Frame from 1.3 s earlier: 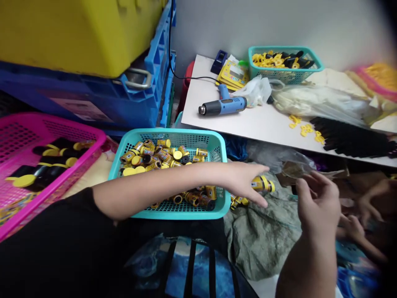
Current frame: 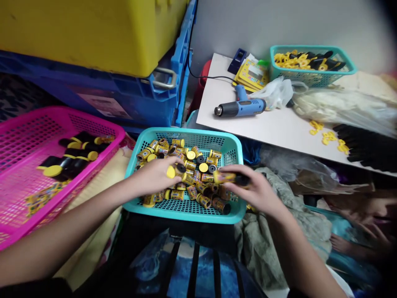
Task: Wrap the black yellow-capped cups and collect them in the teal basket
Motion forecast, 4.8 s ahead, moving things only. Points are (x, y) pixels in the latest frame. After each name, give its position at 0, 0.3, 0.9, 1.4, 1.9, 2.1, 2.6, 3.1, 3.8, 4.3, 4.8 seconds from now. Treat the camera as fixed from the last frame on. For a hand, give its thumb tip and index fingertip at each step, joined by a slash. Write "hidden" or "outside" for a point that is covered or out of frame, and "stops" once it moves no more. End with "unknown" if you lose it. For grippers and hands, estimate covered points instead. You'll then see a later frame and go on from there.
bunch of wrapped yellow-capped cups: (176, 171) (272, 177) hidden hidden hidden hidden hidden hidden hidden hidden hidden
bunch of wrapped yellow-capped cups: (230, 178) (298, 199) hidden hidden hidden hidden hidden hidden hidden hidden hidden
bunch of wrapped yellow-capped cups: hidden hidden hidden (175, 191) (175, 187) (175, 186) (200, 193) hidden hidden hidden hidden
bunch of wrapped yellow-capped cups: hidden hidden hidden (225, 184) (205, 188) (197, 190) (288, 192) hidden hidden hidden hidden
bunch of wrapped yellow-capped cups: hidden hidden hidden hidden hidden hidden hidden hidden hidden (193, 189) (215, 182)
left hand: (181, 178)/(183, 167) (281, 193)/(268, 170) (158, 196)/(151, 189) (179, 197)/(181, 187) (174, 197)/(167, 194) (179, 192)/(179, 189) (214, 179)/(213, 197) (270, 174)/(253, 178) (164, 193)/(170, 184) (187, 194)/(189, 185) (191, 185)/(185, 174)
right hand: (223, 188)/(222, 175) (290, 196)/(296, 188) (198, 193)/(204, 186) (221, 190)/(222, 181) (187, 203)/(188, 194) (193, 199)/(190, 185) (298, 193)/(282, 180) (317, 192)/(308, 185) (219, 194)/(215, 191) (183, 201)/(180, 177) (206, 189)/(211, 172)

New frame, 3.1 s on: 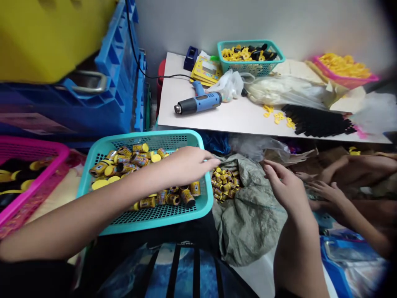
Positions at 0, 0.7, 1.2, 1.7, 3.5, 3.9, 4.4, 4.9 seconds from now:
bunch of wrapped yellow-capped cups: hidden hidden (151, 194) (173, 181) (229, 167) hidden hidden hidden
bunch of wrapped yellow-capped cups: hidden hidden hidden hidden hidden (129, 206) (125, 197) (111, 199)
left hand: (218, 161)/(210, 168) (129, 205)/(136, 194) (146, 200)/(151, 190) (143, 191)/(141, 180) unknown
right hand: (266, 167)/(263, 162) (185, 190)/(183, 188) (139, 209)/(138, 184) (164, 189)/(169, 172) (222, 172)/(223, 164) (231, 159)/(233, 152) (153, 194)/(153, 180) (153, 187)/(151, 175)

